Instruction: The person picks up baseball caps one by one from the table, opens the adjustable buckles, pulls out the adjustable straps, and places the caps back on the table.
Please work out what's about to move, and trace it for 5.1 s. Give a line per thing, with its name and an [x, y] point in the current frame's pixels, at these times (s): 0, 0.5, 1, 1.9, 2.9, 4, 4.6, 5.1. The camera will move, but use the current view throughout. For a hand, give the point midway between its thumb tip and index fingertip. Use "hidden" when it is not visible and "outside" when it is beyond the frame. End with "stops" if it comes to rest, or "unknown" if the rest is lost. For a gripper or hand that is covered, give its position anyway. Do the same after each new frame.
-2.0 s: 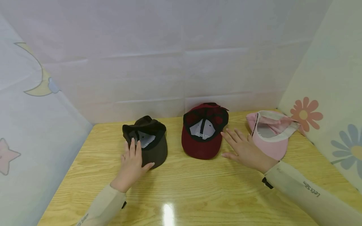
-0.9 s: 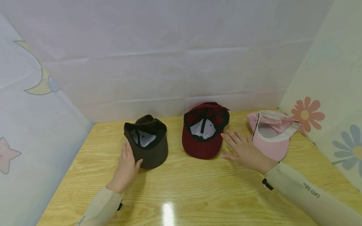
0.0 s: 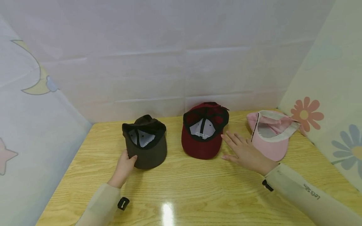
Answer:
dark brown baseball cap: [145, 141] [145, 142] [145, 143] [149, 139] [155, 137] [162, 137] [166, 137] [168, 137]
left hand: [137, 152] [135, 154] [136, 155] [140, 152] [145, 151] [153, 153] [157, 152] [159, 152]
right hand: [227, 147] [226, 148] [226, 148] [225, 149] [224, 149] [223, 149] [220, 148] [218, 147]

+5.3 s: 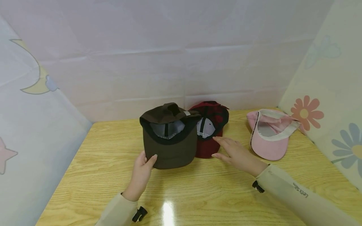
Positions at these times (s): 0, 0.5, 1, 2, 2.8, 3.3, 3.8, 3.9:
dark brown baseball cap: [170, 136] [172, 136] [176, 138] [183, 138] [186, 138] [190, 137] [193, 138] [194, 138]
left hand: [160, 152] [162, 152] [166, 154] [170, 156] [175, 158] [169, 155] [165, 151] [165, 151]
right hand: [217, 147] [215, 147] [213, 146] [209, 145] [211, 145] [216, 143] [220, 143] [220, 142]

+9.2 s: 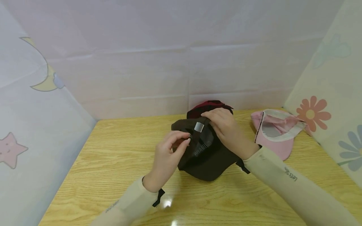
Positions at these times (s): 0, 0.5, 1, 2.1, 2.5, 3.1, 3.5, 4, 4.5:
dark brown baseball cap: [205, 149] [204, 149] [205, 154] [205, 158] [205, 156] [202, 153] [202, 150] [202, 155] [201, 155]
left hand: [194, 141] [197, 132] [200, 132] [200, 139] [194, 135] [200, 138] [199, 140] [196, 140] [195, 134]
right hand: [208, 118] [208, 118] [208, 121] [206, 125] [210, 121] [210, 120] [212, 117] [206, 122] [206, 123]

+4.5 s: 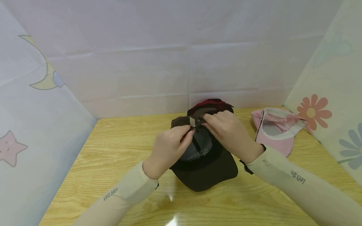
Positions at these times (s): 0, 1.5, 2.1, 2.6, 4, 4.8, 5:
right hand: [206, 122] [214, 130] stops

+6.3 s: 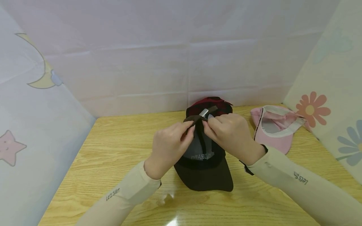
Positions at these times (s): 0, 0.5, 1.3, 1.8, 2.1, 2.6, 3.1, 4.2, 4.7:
left hand: [196, 126] [197, 128] [197, 123] [197, 124] [196, 124] [196, 123] [194, 125] [183, 128] [196, 142]
right hand: [215, 126] [215, 127] [216, 124] [216, 125] [216, 125] [215, 126] [217, 125] [220, 119] [220, 119]

